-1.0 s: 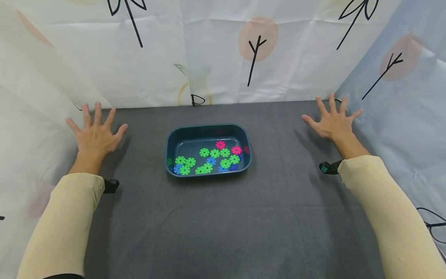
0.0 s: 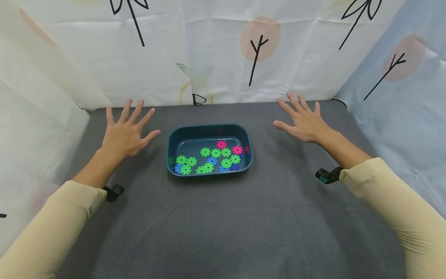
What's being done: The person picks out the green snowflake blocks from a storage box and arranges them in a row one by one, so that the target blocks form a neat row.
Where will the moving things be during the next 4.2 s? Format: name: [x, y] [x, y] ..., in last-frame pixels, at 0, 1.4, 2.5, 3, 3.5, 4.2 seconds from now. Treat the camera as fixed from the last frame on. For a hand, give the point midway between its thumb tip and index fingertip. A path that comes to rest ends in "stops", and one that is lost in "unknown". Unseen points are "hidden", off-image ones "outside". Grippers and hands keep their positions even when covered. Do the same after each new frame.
left hand: [154, 120] [171, 145] unknown
right hand: [276, 109] [229, 143] [229, 155] [231, 159] [230, 165] [228, 167]

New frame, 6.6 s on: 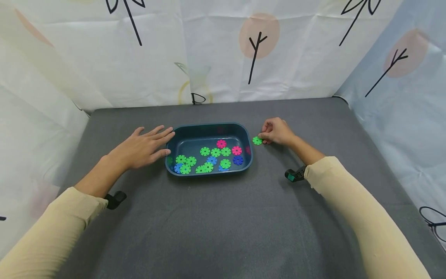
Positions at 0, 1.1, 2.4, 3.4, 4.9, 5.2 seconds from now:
green snowflake block: [226, 164] [226, 164] hidden hidden [268, 136] [268, 139]
right hand: [261, 135] [223, 145] [205, 163] [207, 166] [271, 130] [271, 135]

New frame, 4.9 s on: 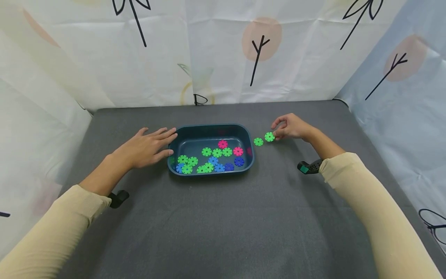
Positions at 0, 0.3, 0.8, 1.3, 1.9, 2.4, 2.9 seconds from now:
right hand: [273, 132] [272, 137] [273, 138] [273, 139] [265, 125] [231, 122] [221, 135]

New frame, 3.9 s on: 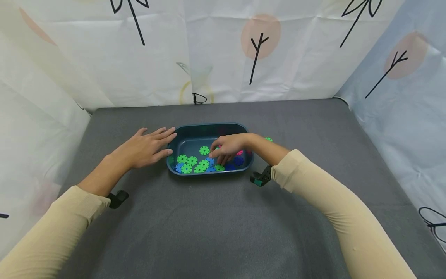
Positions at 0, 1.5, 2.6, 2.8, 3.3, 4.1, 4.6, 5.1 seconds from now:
green snowflake block: [220, 167] [223, 170] [249, 147] [259, 143] [277, 138] stops
right hand: [208, 156] [214, 165] [243, 140] [256, 136] [279, 131] [283, 135] [281, 134] [281, 131]

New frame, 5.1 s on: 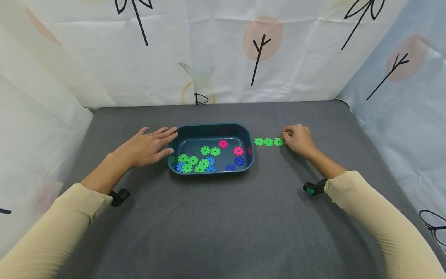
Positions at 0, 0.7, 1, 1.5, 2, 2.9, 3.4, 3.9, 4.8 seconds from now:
green snowflake block: [215, 152] [215, 152] [215, 152] [215, 152] [215, 152] [213, 164] [215, 168] [218, 169] [224, 171]
right hand: [282, 132] [262, 118] [239, 122] [216, 138] [208, 139] [208, 154] [208, 162] [213, 168] [217, 166]

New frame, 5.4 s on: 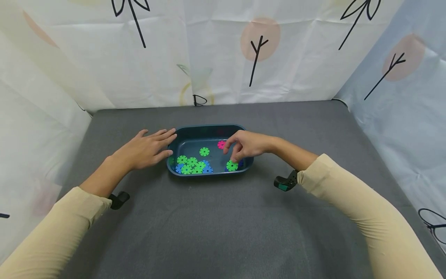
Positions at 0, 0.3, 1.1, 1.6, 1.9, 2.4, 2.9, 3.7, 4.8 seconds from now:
green snowflake block: [232, 165] [245, 152] [284, 141] stops
right hand: [227, 157] [242, 145] [284, 137] [290, 138] [287, 138] [288, 137] [287, 136] [251, 119] [194, 156]

